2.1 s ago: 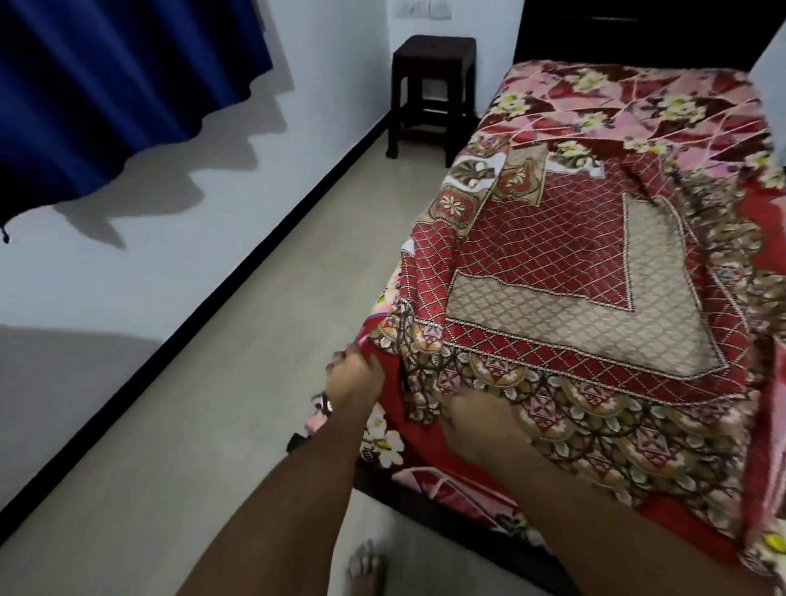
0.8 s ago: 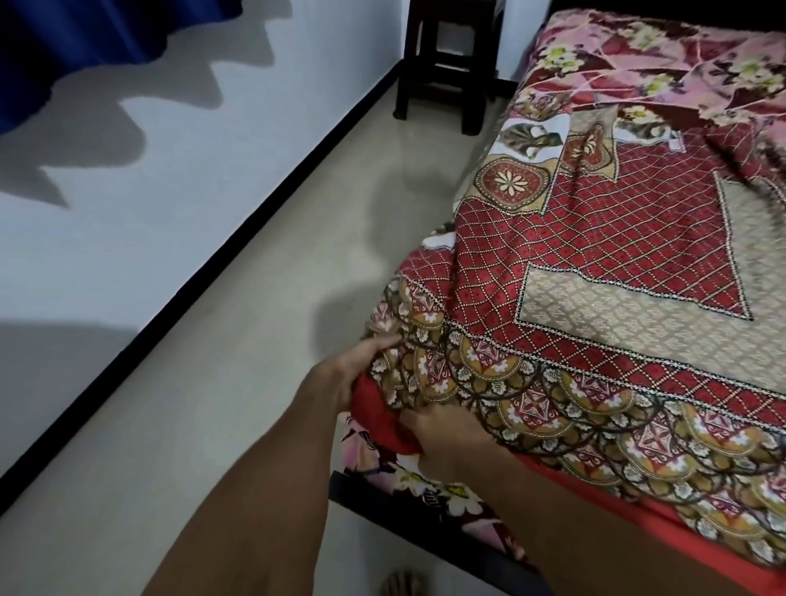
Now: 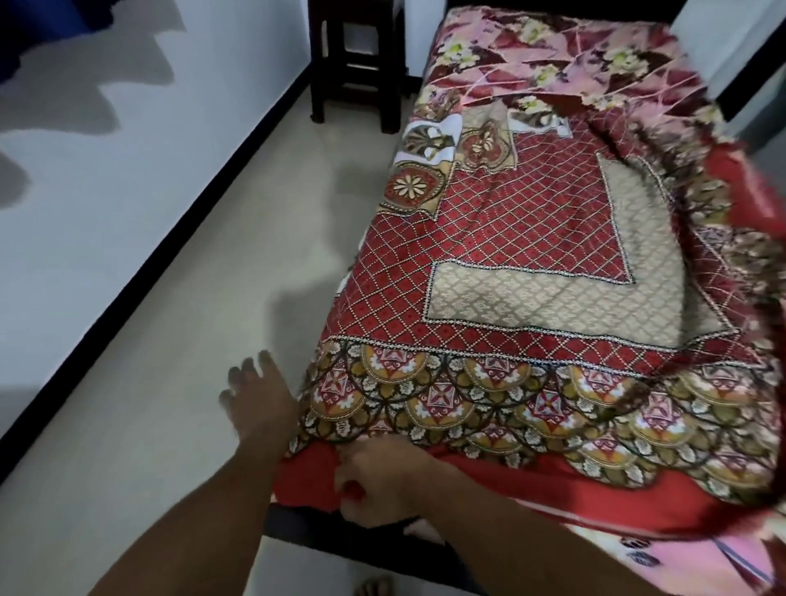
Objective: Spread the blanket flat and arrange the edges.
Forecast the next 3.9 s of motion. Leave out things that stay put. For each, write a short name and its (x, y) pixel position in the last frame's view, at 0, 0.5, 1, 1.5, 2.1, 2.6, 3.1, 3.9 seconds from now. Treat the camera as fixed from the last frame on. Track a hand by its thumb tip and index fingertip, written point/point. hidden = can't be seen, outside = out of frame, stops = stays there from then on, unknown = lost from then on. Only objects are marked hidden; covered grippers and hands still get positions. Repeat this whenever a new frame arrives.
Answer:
red patterned blanket: (565, 295) (596, 297) (678, 314) (665, 291) outside outside (769, 345) outside
left hand: (295, 397)/(262, 360) (647, 364)/(628, 339) outside outside outside outside outside outside
right hand: (349, 502)/(348, 489) (673, 373)/(675, 378) outside outside outside outside outside outside

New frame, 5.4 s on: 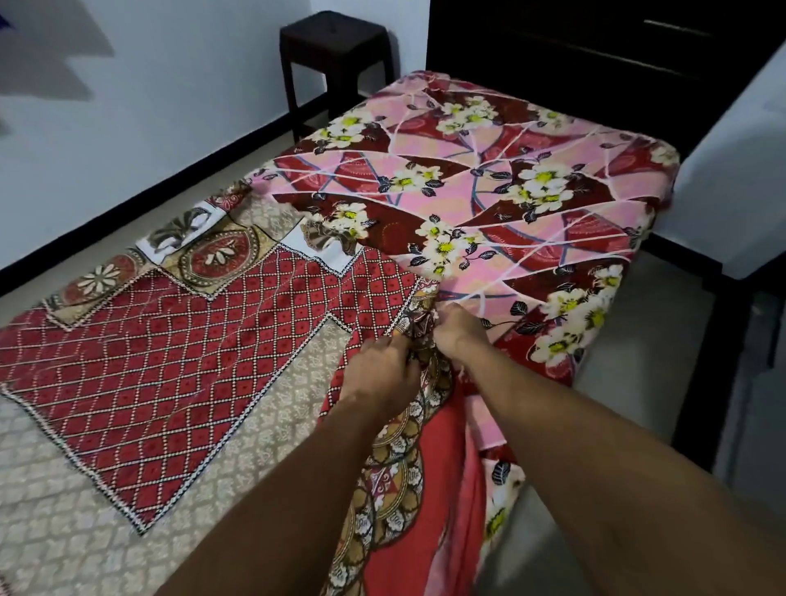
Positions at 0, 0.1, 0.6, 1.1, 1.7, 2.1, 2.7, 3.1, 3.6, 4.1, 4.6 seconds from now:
red patterned blanket: (221, 424) (224, 418) (243, 406) (285, 410) (294, 411) (276, 419) (250, 429) (253, 433) (212, 500) (184, 528) (180, 549)
left hand: (415, 359)/(404, 348) (416, 357)/(407, 346) (459, 344)/(442, 329) (524, 376)/(503, 355) (546, 491)/(533, 466) unknown
right hand: (442, 329)/(438, 311) (430, 327)/(437, 311) (455, 319)/(449, 315) (563, 403)/(585, 378) (562, 412)/(581, 393) (522, 331)/(530, 308) (483, 327)/(495, 297) (477, 371)/(487, 338) (478, 504)/(518, 492) outside outside

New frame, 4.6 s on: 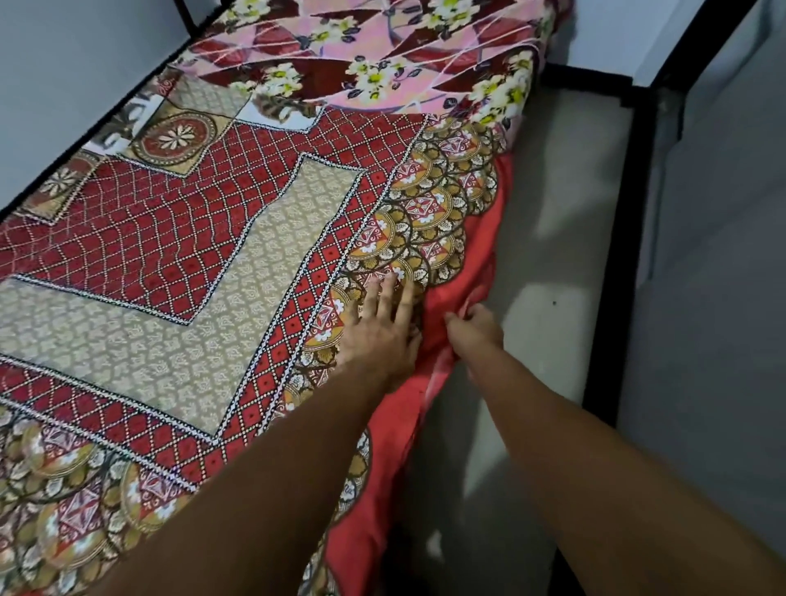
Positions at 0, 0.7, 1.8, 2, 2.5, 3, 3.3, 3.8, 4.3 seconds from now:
red patterned blanket: (221, 307) (218, 313) (219, 322) (213, 320) (206, 309) (214, 309) (217, 308) (230, 317) (257, 300)
left hand: (422, 328)/(409, 279) (397, 396)/(389, 378) (342, 534)/(351, 470) (341, 542)/(345, 477) outside/(341, 595) outside outside outside outside
right hand: (451, 317)/(454, 322) (405, 391)/(410, 405) (404, 501)/(404, 506) (395, 553)/(387, 569) outside outside outside outside outside

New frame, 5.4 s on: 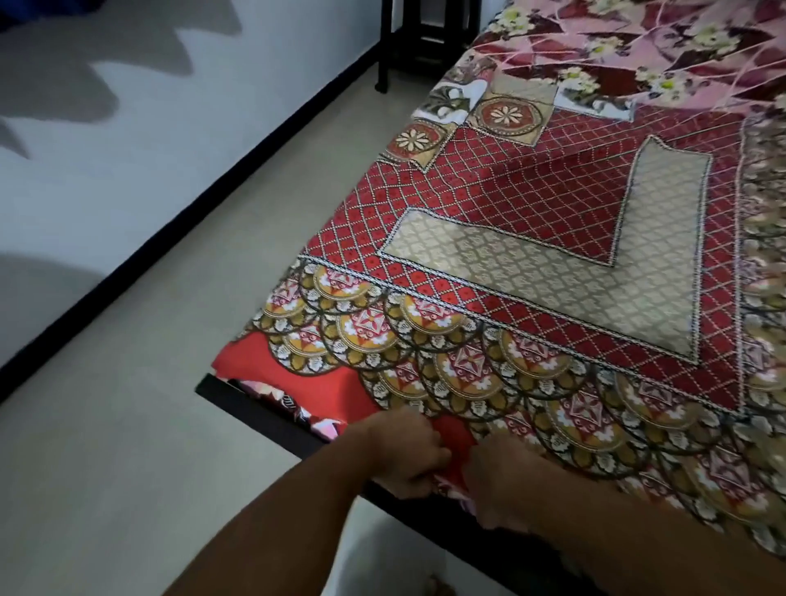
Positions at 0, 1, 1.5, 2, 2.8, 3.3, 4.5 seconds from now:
red patterned blanket: (553, 276) (557, 289) (557, 289) (557, 289) (557, 289) (588, 250) (556, 194)
left hand: (427, 481)/(431, 455) (256, 284)/(263, 277) (304, 165)/(305, 171) (347, 136)/(349, 139) (439, 87)/(448, 83) (467, 79)/(465, 77) (490, 75)/(484, 72)
right hand: (482, 507)/(495, 485) (251, 319)/(273, 319) (308, 180)/(330, 198) (342, 180)/(349, 189) (401, 123)/(413, 133) (486, 55)/(502, 66) (511, 66)/(517, 74)

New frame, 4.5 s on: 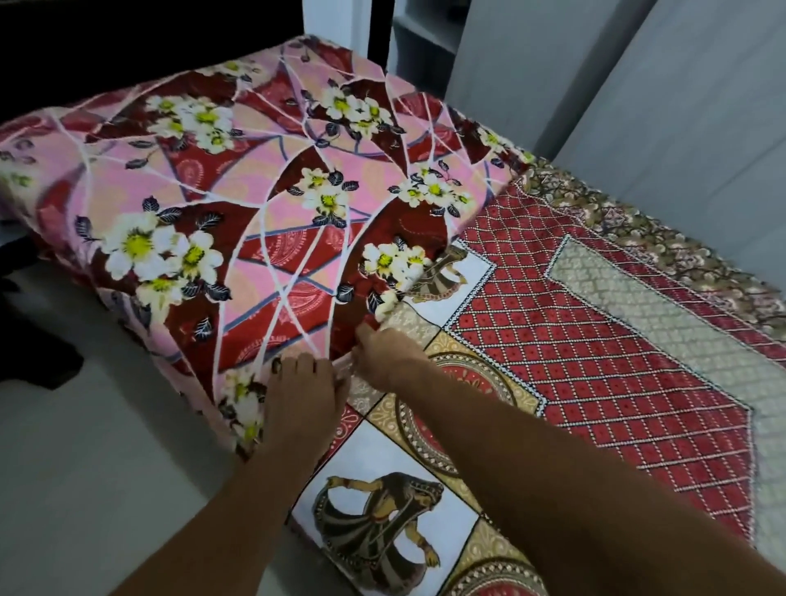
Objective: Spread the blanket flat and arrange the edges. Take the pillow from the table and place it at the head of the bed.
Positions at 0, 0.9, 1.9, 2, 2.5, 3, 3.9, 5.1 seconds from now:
red patterned blanket: (589, 393) (632, 445) outside stops
left hand: (345, 382)/(319, 384) (360, 360)/(353, 322) outside/(555, 514) outside/(666, 536) unknown
right hand: (357, 343)/(366, 337) (389, 402)/(389, 364) outside outside unknown

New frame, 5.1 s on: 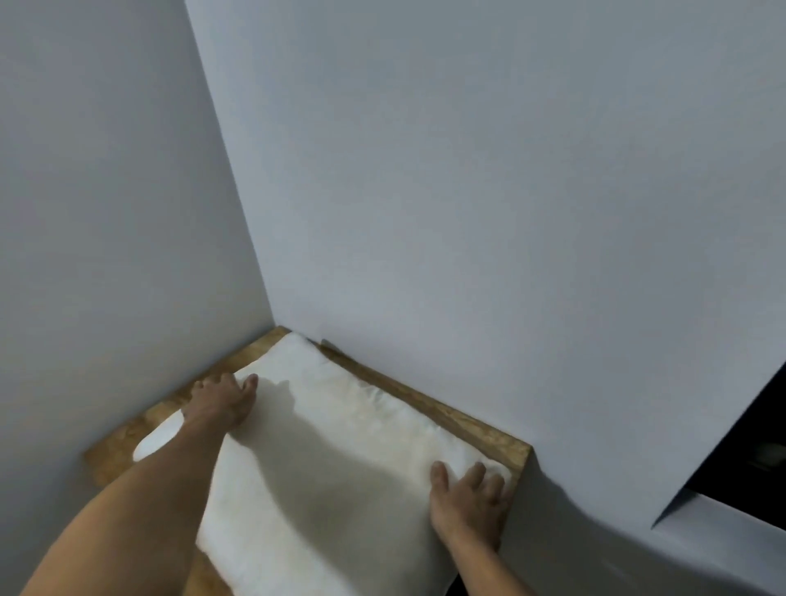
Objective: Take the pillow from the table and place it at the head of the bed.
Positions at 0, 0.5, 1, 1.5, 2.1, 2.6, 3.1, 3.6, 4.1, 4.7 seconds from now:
white pillow: (338, 479) (315, 462) (304, 469) (347, 473) outside hidden hidden hidden hidden hidden
left hand: (251, 376)/(225, 383) (252, 357)/(227, 373) (244, 372)/(220, 387) (267, 346)/(251, 359) (543, 357)/(512, 363) outside unknown
right hand: (446, 459)/(487, 461) (423, 422)/(461, 423) (414, 420)/(478, 465) (472, 406)/(525, 412) outside unknown

